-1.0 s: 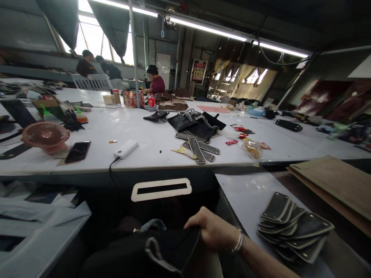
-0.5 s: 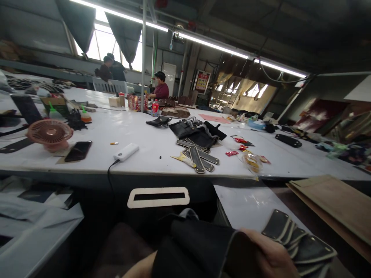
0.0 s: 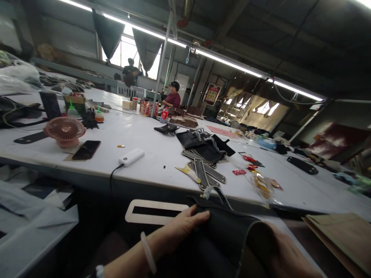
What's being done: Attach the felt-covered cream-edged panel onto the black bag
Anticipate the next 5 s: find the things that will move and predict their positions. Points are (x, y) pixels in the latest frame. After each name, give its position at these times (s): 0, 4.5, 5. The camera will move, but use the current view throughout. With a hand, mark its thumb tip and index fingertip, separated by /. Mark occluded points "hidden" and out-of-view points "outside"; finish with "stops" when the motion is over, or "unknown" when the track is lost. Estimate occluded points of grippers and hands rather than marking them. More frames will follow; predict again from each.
black bag with handles: (220, 243) (158, 229) (157, 238)
left hand: (209, 213)/(212, 208) (129, 204)/(124, 217) (125, 212)/(121, 227)

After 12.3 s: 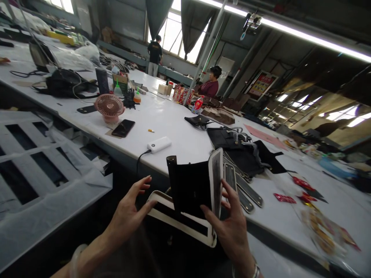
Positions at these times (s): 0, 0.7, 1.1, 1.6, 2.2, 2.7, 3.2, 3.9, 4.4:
black bag with handles: (173, 242) (168, 239) (164, 238) (165, 235) (159, 233) (160, 231) (157, 230) (160, 230) (159, 233)
cream slotted frame: (181, 219) (159, 214) hidden hidden hidden hidden hidden hidden hidden
felt-covered cream-edged panel: (215, 185) (186, 210) (178, 213) (179, 212) (176, 216) (178, 213) (177, 212) (180, 215) (181, 219)
left hand: (154, 197)/(150, 178) (154, 197)/(156, 187) unknown
right hand: (207, 203)/(222, 181) (199, 231)/(192, 200) (189, 238)/(177, 203) (181, 226)/(178, 200) (184, 228)/(175, 209) (174, 209)/(168, 199) (166, 215)/(157, 202) (168, 206)/(159, 201) (161, 212)/(152, 208)

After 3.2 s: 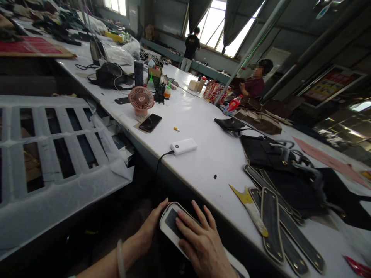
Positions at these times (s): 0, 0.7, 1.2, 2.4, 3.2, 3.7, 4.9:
black bag with handles: (169, 256) (172, 259) (171, 263) (169, 259) outside outside outside
felt-covered cream-edged panel: (196, 242) (200, 248) (200, 253) (204, 254) (207, 253) (200, 246) (195, 242)
left hand: (169, 199)/(177, 210) (167, 202)/(175, 204) (163, 203)/(173, 201) (170, 207)/(174, 203) (173, 213)/(177, 200) outside outside
right hand: (182, 240)/(174, 220) (186, 232)/(176, 221) (177, 236)/(167, 227) (176, 237)/(168, 222) (222, 227)/(215, 221) (249, 276)/(233, 266) (228, 256)/(221, 258)

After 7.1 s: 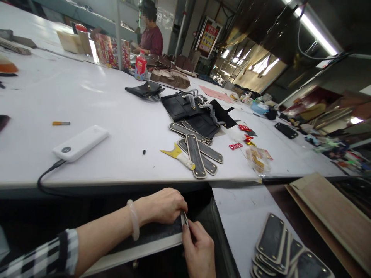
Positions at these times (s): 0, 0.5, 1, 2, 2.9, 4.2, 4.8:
black bag with handles: (148, 263) (149, 263) (161, 263) (159, 261) (132, 274) (146, 267) (145, 274)
felt-covered cream-edged panel: (139, 240) (140, 241) (133, 235) (126, 239) (130, 240) (131, 242) (136, 241)
left hand: (180, 210)/(185, 219) (179, 211)/(186, 218) (170, 247)/(184, 238) (159, 274)/(178, 231) (117, 230)/(125, 210) (150, 227)/(172, 217) (160, 226)/(169, 220)
right hand: (182, 224)/(177, 223) (183, 228)/(180, 219) (190, 218)/(178, 211) (179, 217)/(176, 209) (188, 211)/(168, 215) (148, 199)/(147, 202) (177, 215)/(168, 209)

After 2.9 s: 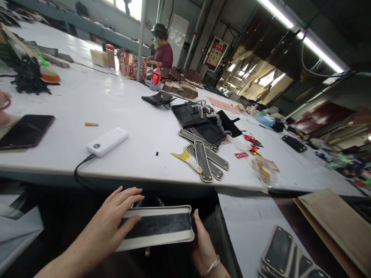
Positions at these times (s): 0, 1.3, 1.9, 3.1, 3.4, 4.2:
black bag with handles: (150, 255) (159, 254) (162, 256) (148, 258) (144, 262) (129, 269)
felt-covered cream-edged panel: (148, 227) (147, 231) (153, 227) (153, 231) (151, 233) (140, 235)
left hand: (139, 215)/(144, 200) (165, 217)/(183, 211) (173, 218)/(181, 214) (140, 215)/(147, 212) (139, 219)/(144, 216) (120, 224)/(130, 216)
right hand: (197, 209)/(179, 212) (159, 196)/(158, 200) (189, 209)/(180, 204) (147, 200)/(149, 217) (147, 204)/(147, 221) (135, 209)/(125, 217)

